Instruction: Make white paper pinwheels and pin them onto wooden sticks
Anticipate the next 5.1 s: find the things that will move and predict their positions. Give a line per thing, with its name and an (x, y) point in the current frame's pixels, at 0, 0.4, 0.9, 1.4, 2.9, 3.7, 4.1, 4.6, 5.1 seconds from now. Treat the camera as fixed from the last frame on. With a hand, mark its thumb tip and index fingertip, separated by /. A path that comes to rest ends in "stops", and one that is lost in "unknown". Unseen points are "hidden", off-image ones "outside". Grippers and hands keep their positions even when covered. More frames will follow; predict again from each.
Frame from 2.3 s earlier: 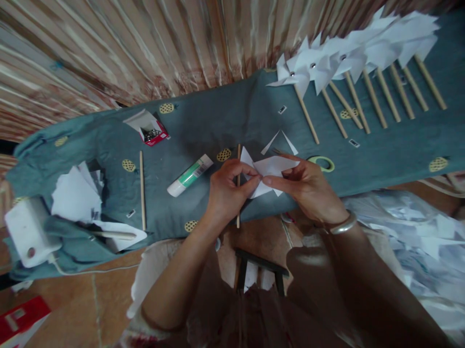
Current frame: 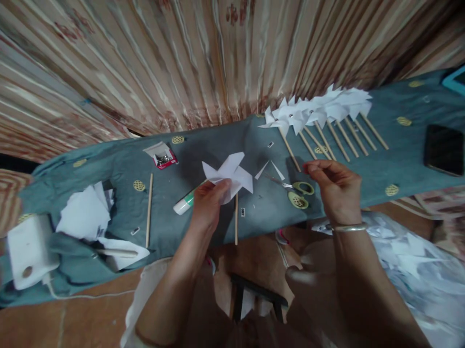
white paper pinwheel: (229, 178) (213, 174) (224, 186) (238, 189) (249, 194) (249, 192) (253, 193) stops
metal thumbtack: hidden hidden hidden (264, 192) (253, 196) (253, 196) hidden hidden hidden
left hand: (234, 180)/(229, 181) (220, 176)/(213, 178) (228, 189)/(223, 189) (243, 192)/(239, 189) (258, 196)/(252, 195) (256, 194)/(251, 193) (257, 195)/(252, 196) (254, 197)/(252, 196) (253, 200)/(250, 206)
right hand: (306, 167)/(306, 167) (281, 178)/(276, 179) (262, 199)/(257, 200) (265, 195)/(264, 196) (257, 198)/(258, 199) (254, 196)/(258, 190) (255, 196)/(263, 174) (254, 196)/(260, 178) (253, 197)/(256, 185)

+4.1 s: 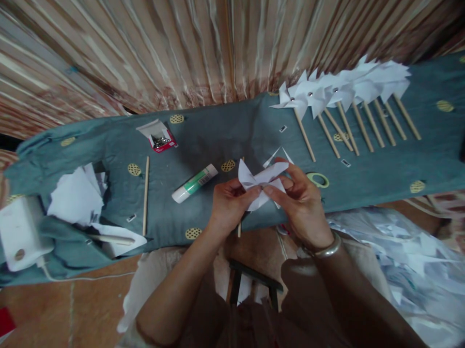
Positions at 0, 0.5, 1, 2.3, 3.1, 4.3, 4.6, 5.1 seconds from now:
white paper pinwheel: (261, 184) (260, 184) (259, 187) (272, 187) (283, 210) (316, 218) (315, 220) (313, 222)
wooden stick: (240, 197) (240, 197) (240, 197) (240, 197) (256, 188) (281, 211) stops
left hand: (267, 186)/(259, 186) (262, 188)/(259, 186) (261, 191)/(256, 197) (243, 178)/(253, 185) (262, 192)/(262, 188) (277, 214)/(275, 225) (276, 214)/(271, 230) (277, 216)/(274, 224)
right hand: (264, 186)/(274, 162) (262, 187)/(270, 166) (261, 188)/(265, 175) (275, 187)/(281, 177) (294, 207)/(306, 186) (335, 217)/(349, 198) (340, 222)/(341, 202) (331, 226)/(335, 206)

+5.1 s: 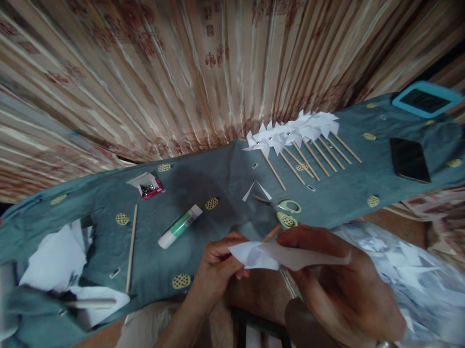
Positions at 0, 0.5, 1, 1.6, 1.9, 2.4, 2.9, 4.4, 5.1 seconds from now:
white paper pinwheel: (273, 256) (273, 253) (233, 249) (228, 253) (229, 253) (229, 251) (230, 249) (227, 179) (224, 179)
wooden stick: (258, 247) (258, 247) (226, 307) (232, 317) (231, 322) (231, 319) (232, 315) (233, 227) (232, 225)
left hand: (249, 254)/(253, 260) (250, 253)/(255, 255) (236, 282)/(239, 276) (235, 295)/(235, 282) (233, 298)/(235, 288) (233, 296)/(235, 288) (234, 293)/(236, 288) (237, 213)/(232, 207) (235, 211)/(230, 205)
right hand: (290, 258)/(284, 241) (287, 248)/(293, 224) (234, 254)/(236, 237) (231, 256)/(227, 248) (231, 254)/(231, 247) (232, 252)/(231, 245) (231, 253)/(233, 241) (249, 186)/(253, 186) (229, 210)/(239, 215)

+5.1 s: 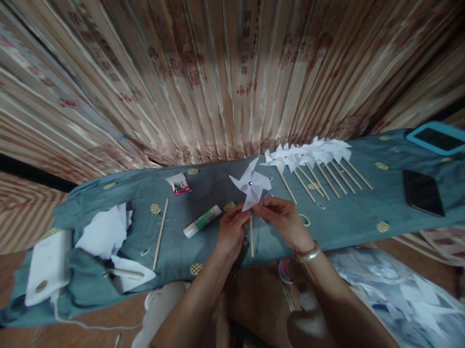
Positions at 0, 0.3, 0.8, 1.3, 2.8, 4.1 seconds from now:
white paper pinwheel: (250, 184) (254, 187) (253, 187) (250, 185) (245, 182) (263, 159)
wooden stick: (251, 221) (254, 225) (256, 224) (255, 222) (252, 221) (273, 185)
metal thumbtack: (250, 184) (254, 187) (253, 186) (250, 185) (245, 182) (263, 159)
left hand: (256, 210)/(250, 206) (260, 213)/(253, 210) (259, 212)/(254, 210) (259, 212)/(254, 209) (254, 211)/(247, 206) (246, 211)/(242, 204)
right hand: (253, 207)/(258, 214) (285, 186)/(289, 183) (268, 196)/(270, 200) (258, 204)/(261, 211) (254, 211)/(260, 212) (318, 185)/(326, 180)

